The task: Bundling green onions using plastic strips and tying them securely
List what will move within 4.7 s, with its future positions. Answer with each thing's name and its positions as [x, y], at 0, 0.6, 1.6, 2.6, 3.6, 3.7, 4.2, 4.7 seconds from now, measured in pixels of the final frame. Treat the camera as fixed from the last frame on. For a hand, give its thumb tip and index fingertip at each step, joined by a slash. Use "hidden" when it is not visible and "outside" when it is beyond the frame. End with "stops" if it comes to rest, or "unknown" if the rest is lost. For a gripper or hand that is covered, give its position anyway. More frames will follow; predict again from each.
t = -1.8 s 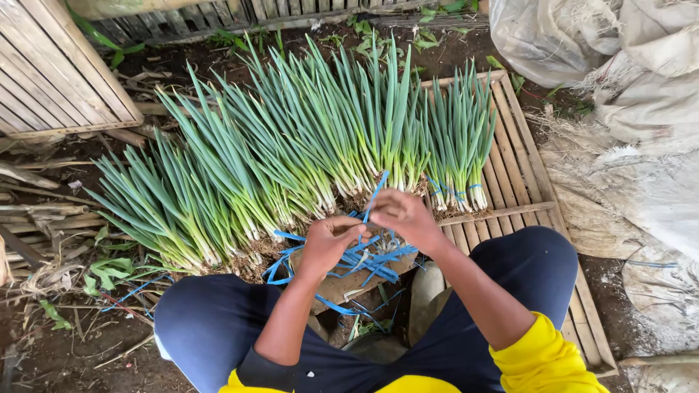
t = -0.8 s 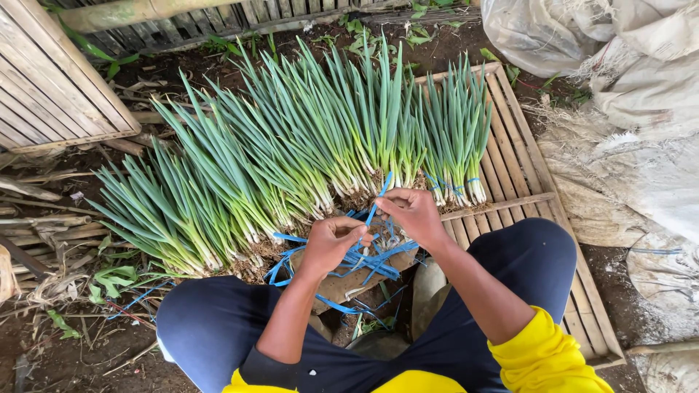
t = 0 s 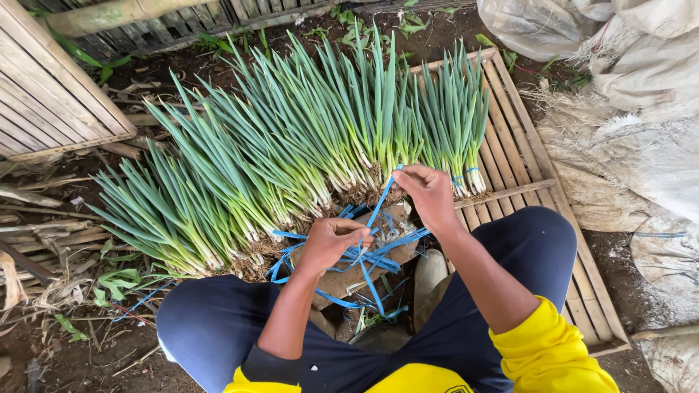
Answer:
blue plastic strip: [377, 210] [383, 206] [359, 209] [387, 188] [388, 190] [380, 194] [372, 202] [363, 206]
right hand: [394, 174]/[393, 177] [408, 162]/[409, 164] [398, 176]/[399, 176] [402, 169]/[402, 170] [394, 174]/[390, 177] [380, 189]/[373, 194] [377, 202]/[375, 203] [365, 216]/[362, 216]

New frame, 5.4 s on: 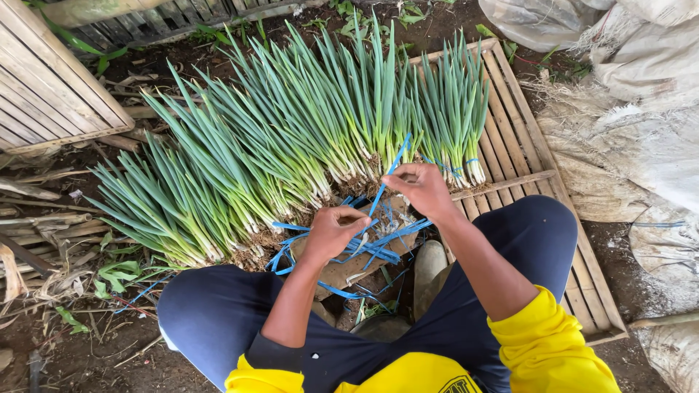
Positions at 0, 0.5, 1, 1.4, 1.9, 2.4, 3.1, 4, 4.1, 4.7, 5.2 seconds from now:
blue plastic strip: [382, 189] [387, 185] [378, 192] [375, 193] [389, 188] [391, 183] [361, 208] [336, 198] [344, 193] [357, 210] [353, 209]
left hand: [363, 220]/[366, 218] [367, 222]/[370, 220] [368, 214]/[368, 204] [365, 222]/[367, 218] [368, 228]/[370, 226] [368, 226]/[370, 220] [360, 206]/[362, 205] [327, 187]/[331, 184] [332, 188]/[336, 183] [350, 204]/[353, 204] [351, 204]/[351, 206]
right hand: [388, 179]/[387, 184] [394, 171]/[393, 175] [377, 197]/[375, 197] [379, 202]/[378, 205] [392, 179]/[395, 184] [397, 169]/[400, 175] [364, 223]/[362, 222] [359, 239]/[355, 236] [362, 232]/[359, 229] [368, 214]/[360, 214] [361, 226]/[360, 217]

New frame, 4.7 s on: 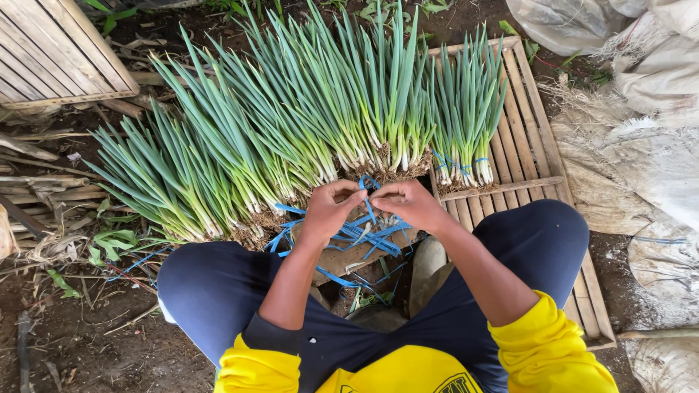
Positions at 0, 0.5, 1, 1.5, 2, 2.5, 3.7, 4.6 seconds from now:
left hand: [361, 192]/[364, 192] [362, 192]/[361, 194] [362, 192]/[362, 195] [364, 190]/[363, 193] [363, 189]/[365, 193] [365, 187]/[366, 191] [352, 178]/[356, 187] [353, 180]/[355, 186]
right hand: [378, 204]/[370, 203] [371, 214]/[370, 205] [370, 207]/[373, 200] [370, 207]/[371, 204] [373, 208]/[371, 204] [373, 204]/[371, 203] [371, 198]/[373, 188] [370, 195]/[371, 192]

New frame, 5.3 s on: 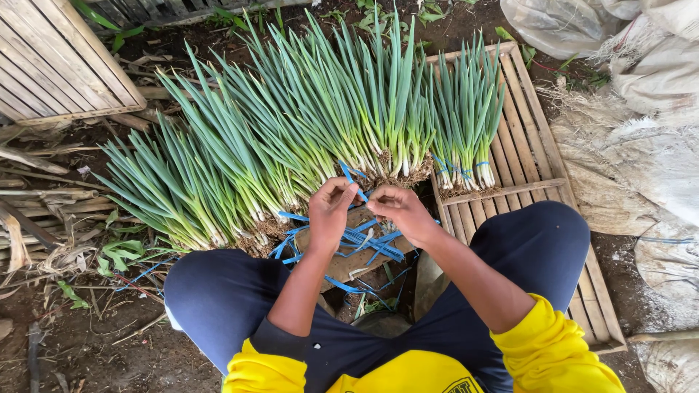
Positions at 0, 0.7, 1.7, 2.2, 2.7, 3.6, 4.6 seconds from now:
blue plastic strip: [358, 192] [359, 193] [333, 186] [371, 217] [390, 196] [409, 125] [394, 134]
bunch of green onions: [233, 143] [233, 143] [233, 143] [233, 143] [233, 143] [233, 143] [197, 148]
left hand: [351, 184]/[352, 191] [368, 194]/[363, 198] [336, 182]/[334, 183] [375, 211]/[375, 208] [368, 244]/[369, 240] [373, 253]/[370, 249] [276, 207]/[258, 213]
right hand: [369, 205]/[368, 208] [367, 205]/[368, 209] [357, 247]/[354, 238] [377, 199]/[374, 197] [413, 145]/[411, 141] [408, 133]/[408, 135] [395, 136]/[396, 136]

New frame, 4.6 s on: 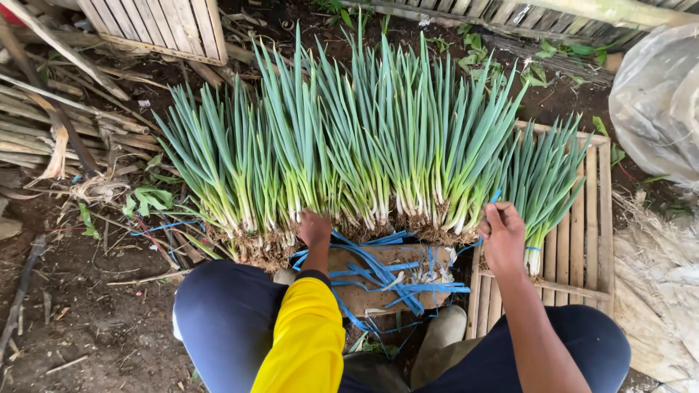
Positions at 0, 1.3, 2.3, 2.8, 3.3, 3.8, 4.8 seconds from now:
blue plastic strip: [491, 204] [446, 250] [399, 292] hidden hidden hidden [425, 263]
bunch of green onions: [298, 147] [330, 211] [363, 173] [343, 131] [286, 93] [268, 85] [378, 159]
left hand: [325, 212]/[304, 211] [337, 202]/[340, 196] [377, 196]/[351, 175] [375, 161]/[340, 137] [336, 149]/[307, 117] [331, 143]/[308, 114] [384, 189]/[355, 180]
right hand: [491, 206]/[494, 208] [432, 253]/[429, 253] [387, 287]/[382, 281] [373, 293]/[373, 294] [370, 224]/[378, 212] [373, 223]/[381, 211] [409, 255]/[407, 236]

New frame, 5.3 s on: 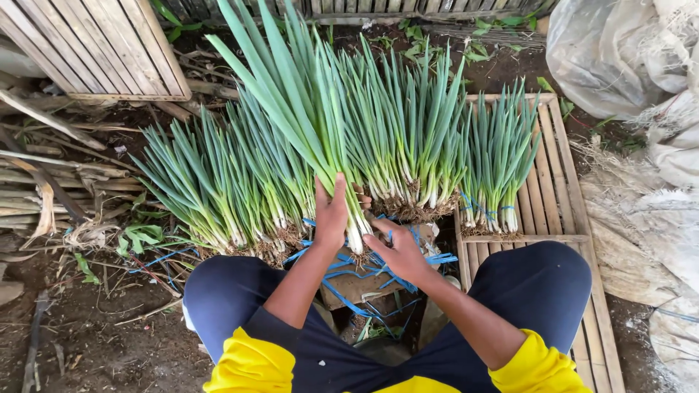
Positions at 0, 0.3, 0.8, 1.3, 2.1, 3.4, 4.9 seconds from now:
blue plastic strip: [390, 237] [389, 240] [422, 205] [397, 210] [370, 215] [370, 187] hidden
bunch of green onions: [312, 126] [317, 129] [384, 140] [452, 147] [274, 103] [265, 102] [262, 97]
left hand: [338, 174]/[319, 177] [358, 181]/[317, 176] [400, 218]/[379, 186] [415, 256]/[412, 244] [319, 164]/[321, 170] [312, 157]/[313, 159] [309, 153]/[310, 155]
right hand: [365, 232]/[370, 216] [364, 239]/[366, 222] [391, 218]/[393, 197] [406, 212]/[412, 200] [363, 223]/[369, 211] [364, 187]/[366, 184] [330, 202]/[336, 194]

